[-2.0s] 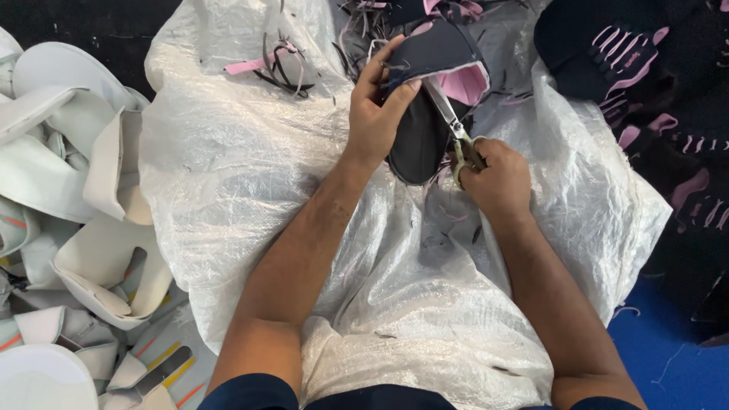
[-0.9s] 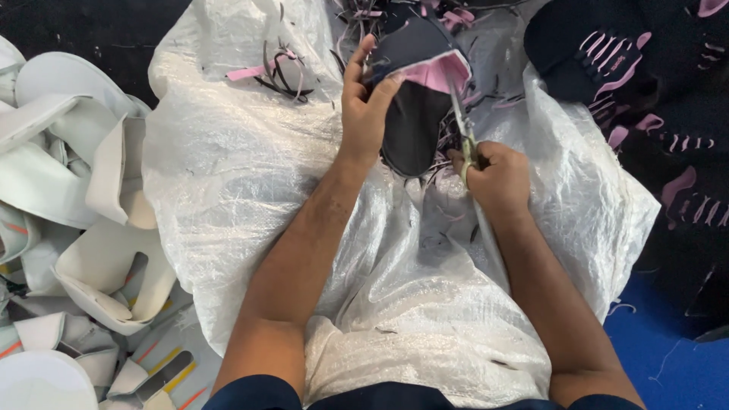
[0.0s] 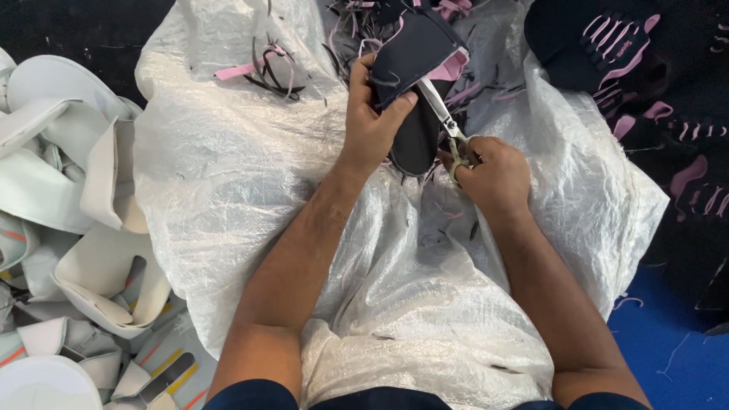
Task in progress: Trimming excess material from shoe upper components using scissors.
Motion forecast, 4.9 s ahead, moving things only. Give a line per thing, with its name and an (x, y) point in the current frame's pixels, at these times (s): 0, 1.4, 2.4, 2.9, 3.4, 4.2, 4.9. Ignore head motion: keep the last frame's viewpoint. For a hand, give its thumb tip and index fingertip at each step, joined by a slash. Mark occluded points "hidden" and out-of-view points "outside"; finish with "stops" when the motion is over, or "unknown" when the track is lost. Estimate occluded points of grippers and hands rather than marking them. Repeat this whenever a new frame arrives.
scissors with yellow-green handles: (452, 129) (460, 126) (456, 124) (463, 123) (454, 127) (448, 142) (485, 96)
navy and pink shoe upper: (418, 85) (414, 83) (315, 34) (355, 37) (386, 49) outside outside
left hand: (410, 96)/(390, 61) (388, 80)/(376, 58) (306, 65)/(281, 58) (348, 61)/(313, 55) (315, 62)/(340, 40) (442, 129)/(441, 101) (413, 90)/(413, 86)
right hand: (443, 158)/(466, 153) (457, 155)/(470, 155) (446, 155)/(473, 161) (448, 151)/(472, 156) (445, 158)/(470, 162) (442, 165)/(466, 164) (481, 103)/(468, 125)

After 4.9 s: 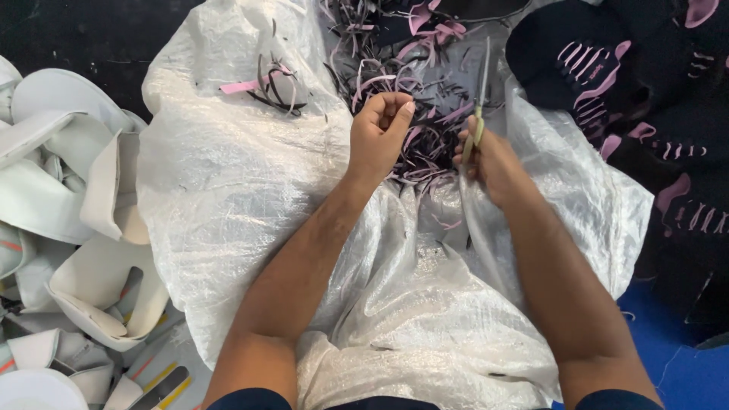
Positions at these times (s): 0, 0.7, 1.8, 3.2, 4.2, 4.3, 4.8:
scissors with yellow-green handles: (478, 112) (486, 115) (434, 155) (484, 132) (474, 137) (474, 136) (467, 137)
navy and pink shoe upper: hidden hidden (365, 13) (430, 87) (430, 99) (437, 100) (453, 114)
left hand: (410, 105)/(409, 101) (435, 137)/(432, 123) (324, 92)/(316, 84) (430, 137)/(419, 118) (426, 118)/(416, 128) (426, 118)/(409, 129) (438, 150)/(429, 133)
right hand: (474, 118)/(462, 139) (493, 127)/(469, 152) (442, 198)/(425, 196) (467, 152)/(458, 161) (460, 153)/(449, 163) (458, 154)/(448, 164) (452, 158)/(444, 167)

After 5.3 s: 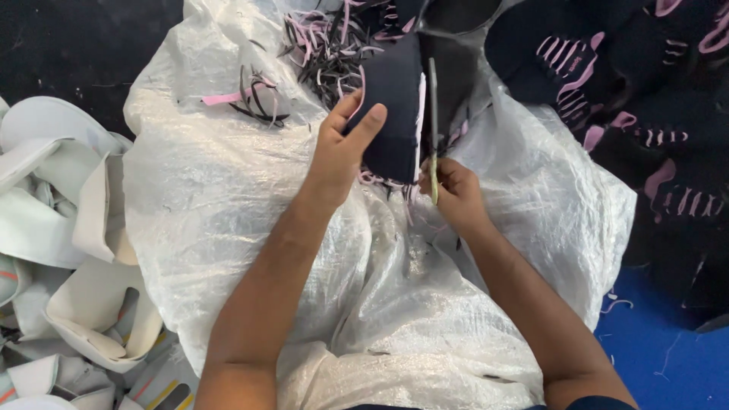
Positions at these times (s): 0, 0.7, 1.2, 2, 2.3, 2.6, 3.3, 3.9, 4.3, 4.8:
scissors with yellow-green handles: (433, 142) (414, 181) (413, 179) (427, 168) (439, 155) (440, 152) (443, 150) (472, 134) (529, 129) (483, 137)
navy and pink shoe upper: (410, 102) (356, 83) (377, 90) (403, 86) (430, 88) (429, 84) (434, 88) (401, 82) (466, 178) (466, 173)
left hand: (379, 108)/(388, 89) (316, 84)/(325, 78) (333, 104)/(343, 88) (378, 112)/(376, 94) (412, 134)/(406, 104) (413, 136)/(410, 114) (403, 130)/(414, 125) (329, 99)/(367, 88) (427, 193)/(423, 167) (443, 175)/(447, 141)
right hand: (424, 173)/(426, 169) (408, 235)/(434, 198) (407, 215)/(419, 212) (415, 195)/(427, 198) (419, 202)/(430, 191) (424, 185)/(430, 190) (425, 185)/(430, 188) (435, 170)/(437, 175) (461, 160)/(462, 149) (454, 170)/(440, 157)

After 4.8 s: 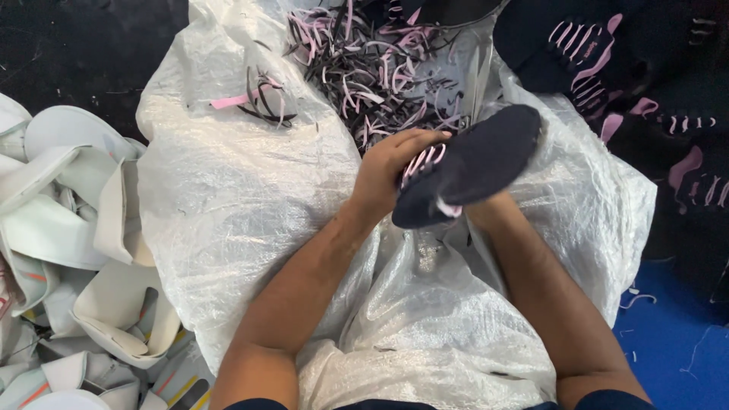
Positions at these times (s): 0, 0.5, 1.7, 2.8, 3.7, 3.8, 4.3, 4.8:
scissors with yellow-green handles: (489, 126) (449, 135) (493, 120) (445, 208) (437, 144) (444, 136) (444, 144) (497, 112)
navy and pink shoe upper: (467, 166) (408, 129) (474, 193) (420, 142) (362, 121) (359, 120) (371, 118) (434, 127)
left hand: (445, 168)/(447, 134) (408, 153)/(409, 150) (432, 168)/(445, 120) (373, 123)/(383, 112) (382, 107)/(384, 105) (380, 106)/(383, 106) (389, 131)/(390, 113) (419, 154)/(420, 134)
right hand: (459, 162)/(446, 150) (429, 175)/(437, 170) (476, 166)/(448, 149) (433, 190)/(446, 160) (423, 180)/(427, 186) (427, 170)/(432, 180) (429, 178)/(442, 185) (460, 141)/(456, 151)

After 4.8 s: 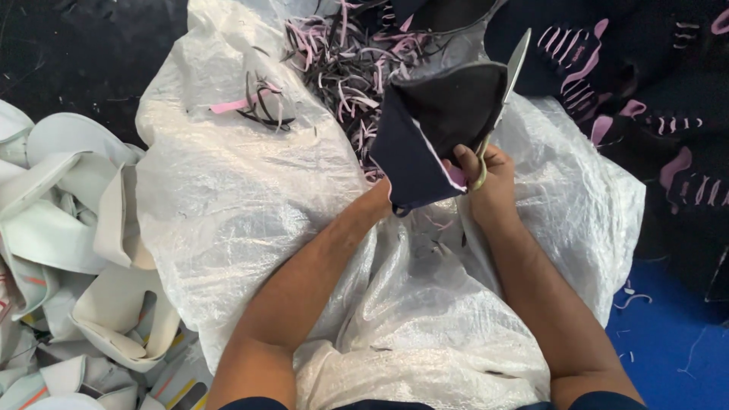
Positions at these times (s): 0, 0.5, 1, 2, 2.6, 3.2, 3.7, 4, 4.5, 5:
scissors with yellow-green handles: (498, 120) (514, 114) (529, 116) (513, 114) (433, 180) (442, 156) (441, 153) (443, 154) (440, 149) (453, 144)
navy and pink shoe upper: (435, 134) (437, 120) (450, 135) (457, 140) (373, 81) (398, 93) (397, 94) (398, 94) (398, 94) (405, 75)
left hand: (420, 161)/(421, 141) (424, 149)/(421, 129) (410, 150)/(423, 107) (451, 175)/(443, 176) (364, 98)/(359, 120) (392, 113)/(378, 142) (393, 113)/(380, 141) (390, 111)/(380, 133) (395, 116)/(379, 144) (416, 128)/(400, 148)
right hand: (461, 148)/(457, 158) (476, 144)/(472, 151) (483, 145)/(475, 125) (463, 148)/(466, 125) (433, 220)/(429, 199) (427, 192)/(438, 191) (425, 191)/(436, 189) (427, 189)/(435, 192) (423, 185)/(432, 190) (434, 182)/(442, 173)

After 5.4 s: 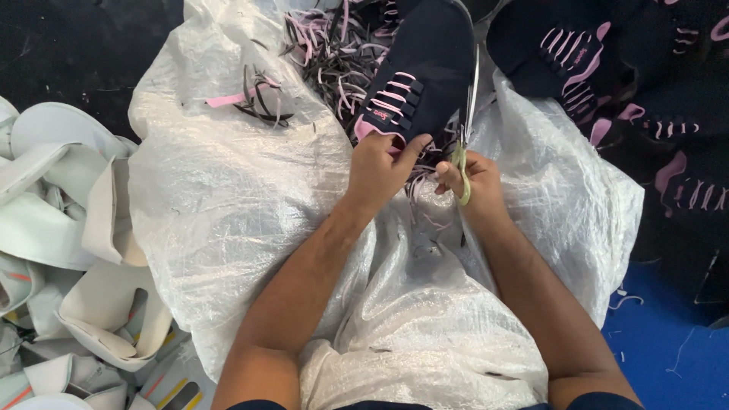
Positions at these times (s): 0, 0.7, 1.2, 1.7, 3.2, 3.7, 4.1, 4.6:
scissors with yellow-green handles: (465, 134) (476, 130) (483, 128) (457, 138) (453, 139) (469, 128) (459, 136) (452, 136)
navy and pink shoe upper: (421, 77) (432, 84) (437, 88) (403, 76) (377, 67) (394, 76) (389, 77) (368, 67)
left hand: (426, 138)/(409, 145) (434, 147)/(418, 152) (432, 152)/(411, 155) (401, 114)/(385, 100) (361, 100)/(351, 83) (382, 109)/(376, 83) (372, 97)/(367, 84) (344, 78)/(337, 62)
right hand: (442, 165)/(442, 172) (454, 160)/(452, 170) (465, 158)/(458, 177) (436, 169)/(436, 182) (432, 175)/(433, 187) (463, 160)/(443, 173) (452, 167)/(438, 184) (440, 166)/(440, 185)

